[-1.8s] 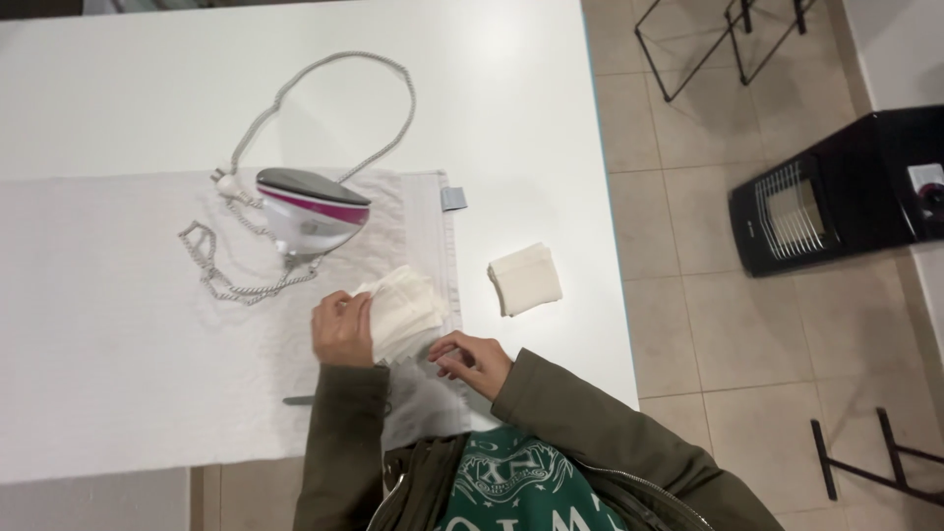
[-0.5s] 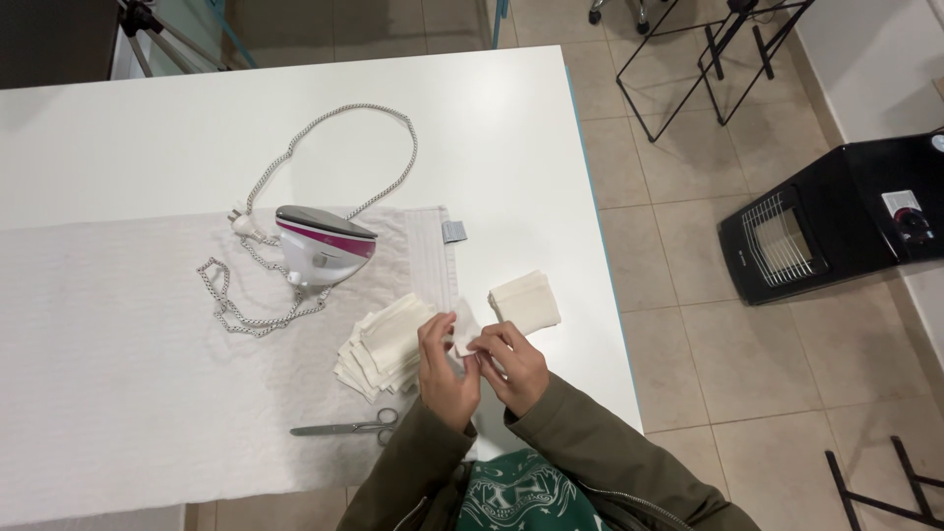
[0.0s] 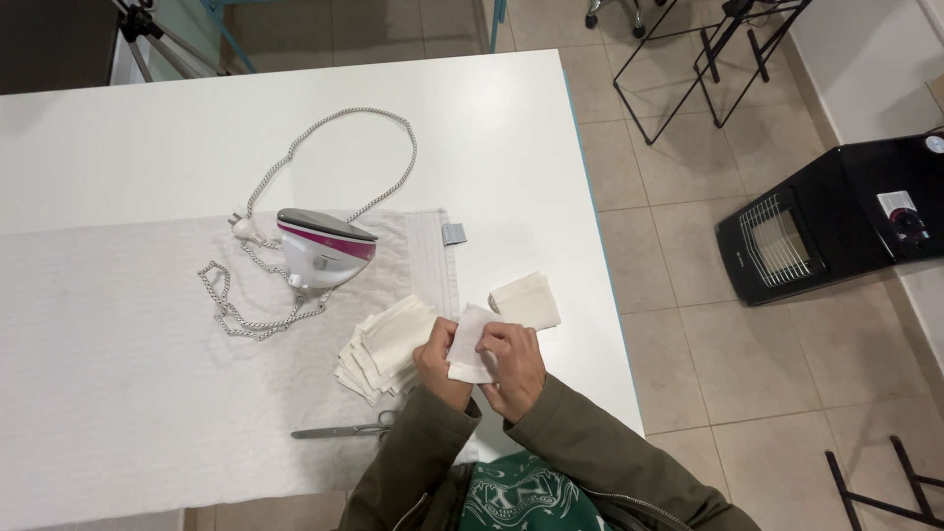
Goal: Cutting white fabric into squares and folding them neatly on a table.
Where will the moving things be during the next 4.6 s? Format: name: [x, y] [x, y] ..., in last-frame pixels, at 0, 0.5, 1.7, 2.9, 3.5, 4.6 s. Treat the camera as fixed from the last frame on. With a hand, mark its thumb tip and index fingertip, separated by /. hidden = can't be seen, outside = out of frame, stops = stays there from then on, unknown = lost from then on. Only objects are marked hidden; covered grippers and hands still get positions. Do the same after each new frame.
white fabric square: [474, 345] [465, 358] [496, 364] [508, 353] [501, 343] [482, 370]
left hand: [476, 331]/[459, 335] [472, 342]/[444, 320] [443, 344]/[480, 363] [460, 343]/[470, 327] [475, 375]/[464, 372] [460, 344]/[464, 340]
right hand: [486, 368]/[482, 345] [486, 384]/[475, 367] [529, 344]/[486, 360] [543, 353]/[514, 364] [518, 346]/[520, 320] [501, 365]/[508, 347]

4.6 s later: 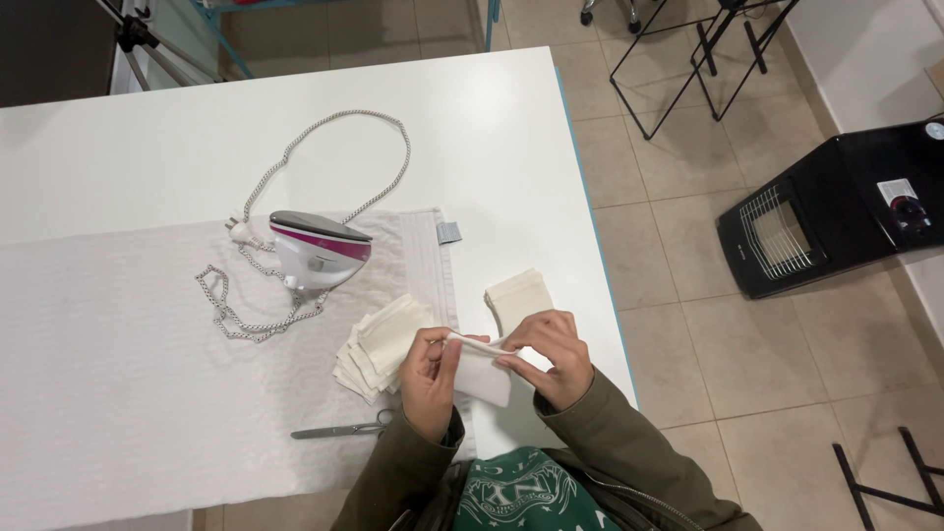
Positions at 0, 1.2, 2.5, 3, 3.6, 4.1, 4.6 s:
white fabric square: [481, 369] [513, 337] [520, 293] stops
white fabric square: [391, 332] [391, 332] [429, 337] [417, 406] [423, 402] [475, 365] [520, 363]
left hand: [459, 344]/[462, 340] [490, 318]/[486, 315] [434, 354]/[430, 343] [428, 375]/[423, 367] [442, 379]/[424, 358] [467, 336]/[447, 311] [489, 365]/[491, 356]
right hand: [500, 364]/[507, 346] [536, 312]/[537, 320] [445, 336]/[447, 345] [452, 384]/[457, 382] [442, 420]/[439, 406] [499, 391]/[483, 372] [520, 344]/[518, 335]

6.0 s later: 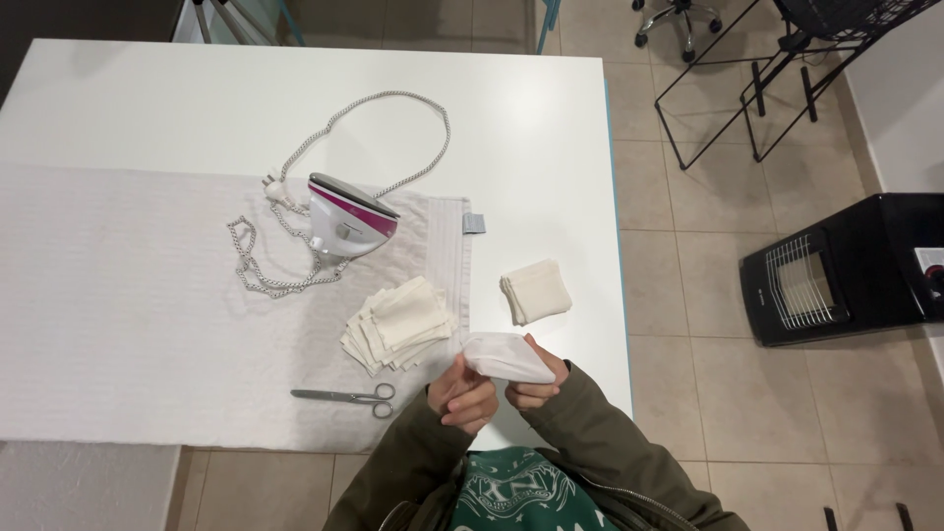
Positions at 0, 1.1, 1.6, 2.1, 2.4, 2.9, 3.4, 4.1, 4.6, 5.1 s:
white fabric square: [507, 358] [501, 347] [487, 363] [487, 362] [486, 366] [500, 366] [493, 356] [534, 295] [538, 274] [538, 274]
white fabric square: [407, 313] [407, 313] [407, 313] [407, 313] [407, 313] [407, 313] [407, 313] [407, 313] [407, 313] [470, 303]
left hand: [458, 354]/[487, 363] [494, 379]/[488, 360] [480, 357]/[470, 340] [481, 340]/[478, 334] [467, 337]/[468, 331] [467, 331]/[469, 343] [467, 322]/[465, 336] [428, 329]/[413, 305] [402, 309]/[396, 304] [459, 332]/[449, 319]
right hand: [529, 336]/[501, 352] [535, 377]/[501, 337] [521, 350]/[516, 343] [503, 366]/[511, 344] [511, 354]/[518, 351] [520, 334]/[526, 338] [524, 332]/[514, 335] [528, 299]/[541, 272] [488, 308]/[500, 275] [462, 320]/[470, 323]

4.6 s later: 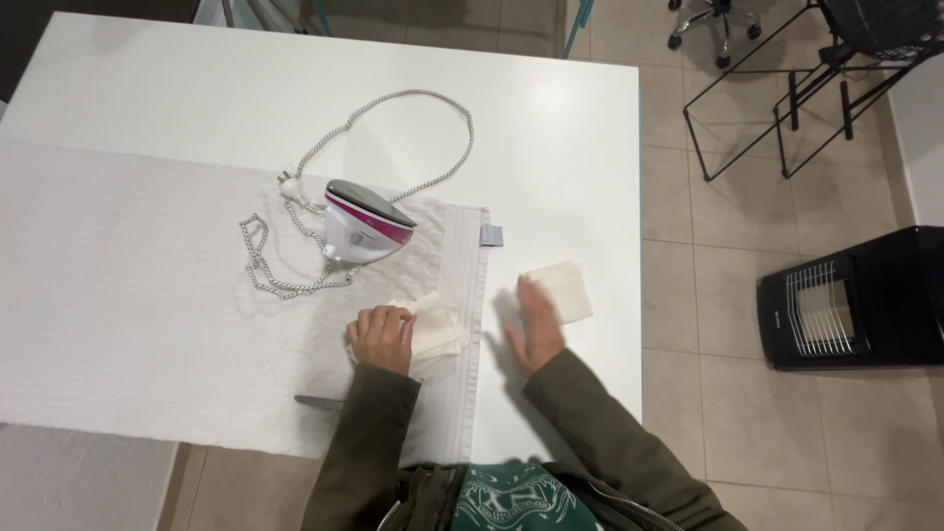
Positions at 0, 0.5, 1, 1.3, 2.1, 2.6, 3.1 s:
white fabric square: [419, 324] [485, 321] [488, 349] [478, 366] [516, 373] [496, 369] [511, 374]
left hand: [414, 321]/[409, 316] [472, 351]/[463, 338] [482, 354]/[476, 332] [480, 344]/[465, 353] [506, 389]/[507, 380] [471, 350]/[500, 352] [470, 356]/[490, 367]
right hand: [502, 325]/[516, 292] [476, 338]/[484, 341] [493, 371]/[488, 354] [481, 391]/[466, 377] [521, 344]/[525, 327] [513, 360]/[498, 343] [543, 351]/[511, 374]

